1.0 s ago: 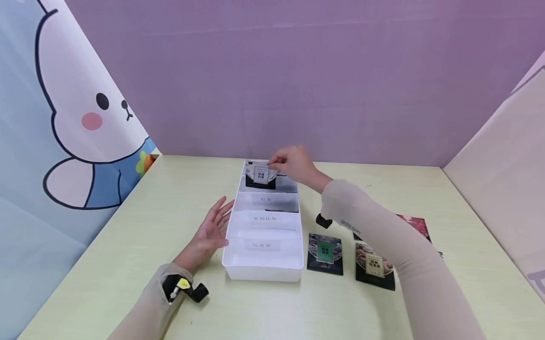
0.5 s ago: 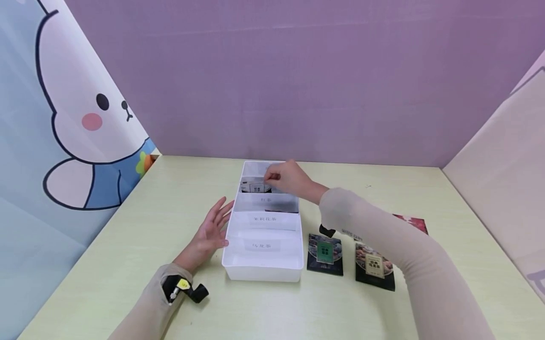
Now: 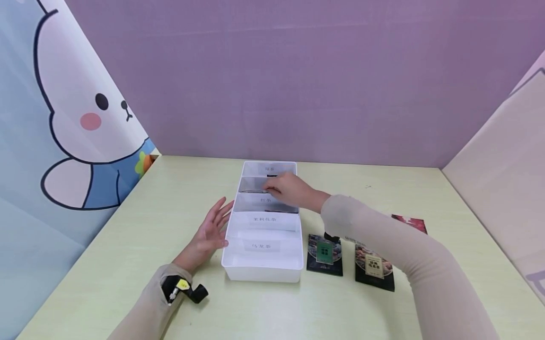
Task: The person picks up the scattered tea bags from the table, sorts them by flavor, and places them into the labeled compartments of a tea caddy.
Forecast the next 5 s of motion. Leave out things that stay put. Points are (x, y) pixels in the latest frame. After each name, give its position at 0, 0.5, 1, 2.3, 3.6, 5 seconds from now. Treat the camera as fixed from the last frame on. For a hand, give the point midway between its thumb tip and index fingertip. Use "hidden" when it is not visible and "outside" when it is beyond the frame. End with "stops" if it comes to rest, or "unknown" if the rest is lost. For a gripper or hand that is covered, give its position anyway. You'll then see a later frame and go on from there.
black tea bag with green label: hidden hidden hidden (368, 225) (368, 225) (365, 214)
right hand: (263, 193) (267, 194) (268, 195) (320, 198) (363, 215) (369, 204)

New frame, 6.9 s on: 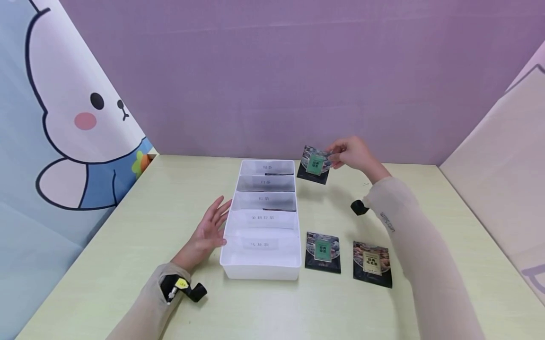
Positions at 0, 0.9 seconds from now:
black tea bag with green label: (314, 164) (280, 156)
right hand: (327, 156) (292, 147)

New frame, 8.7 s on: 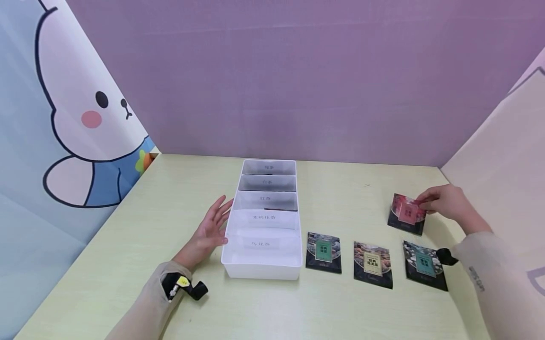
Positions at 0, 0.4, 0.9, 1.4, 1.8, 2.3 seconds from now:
red and black tea bag: (407, 214) (399, 207) (385, 197) (365, 193) (346, 185) (322, 178)
right hand: (418, 205) (412, 197) (398, 188) (380, 183) (362, 173) (337, 167)

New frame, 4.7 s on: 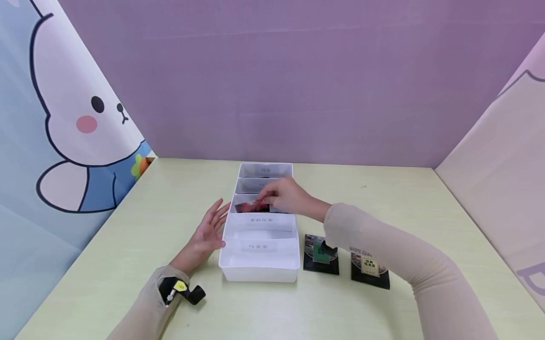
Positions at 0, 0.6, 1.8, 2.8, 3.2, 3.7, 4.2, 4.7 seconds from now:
right hand: (259, 202) (260, 212) (270, 212) (312, 220) (319, 233) (323, 247) (326, 249) (328, 239)

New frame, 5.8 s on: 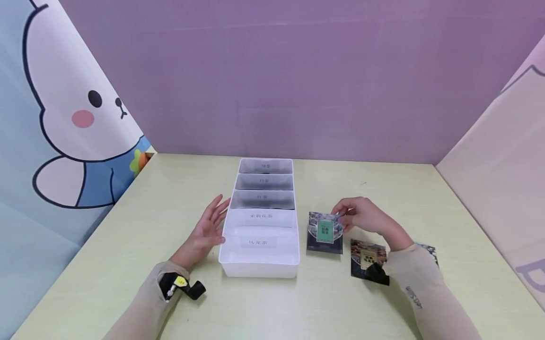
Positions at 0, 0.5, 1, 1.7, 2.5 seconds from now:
black tea bag with green label: (325, 232) (325, 221) (319, 202) (312, 180) (293, 152)
right hand: (336, 218) (336, 206) (332, 188) (325, 168) (307, 144)

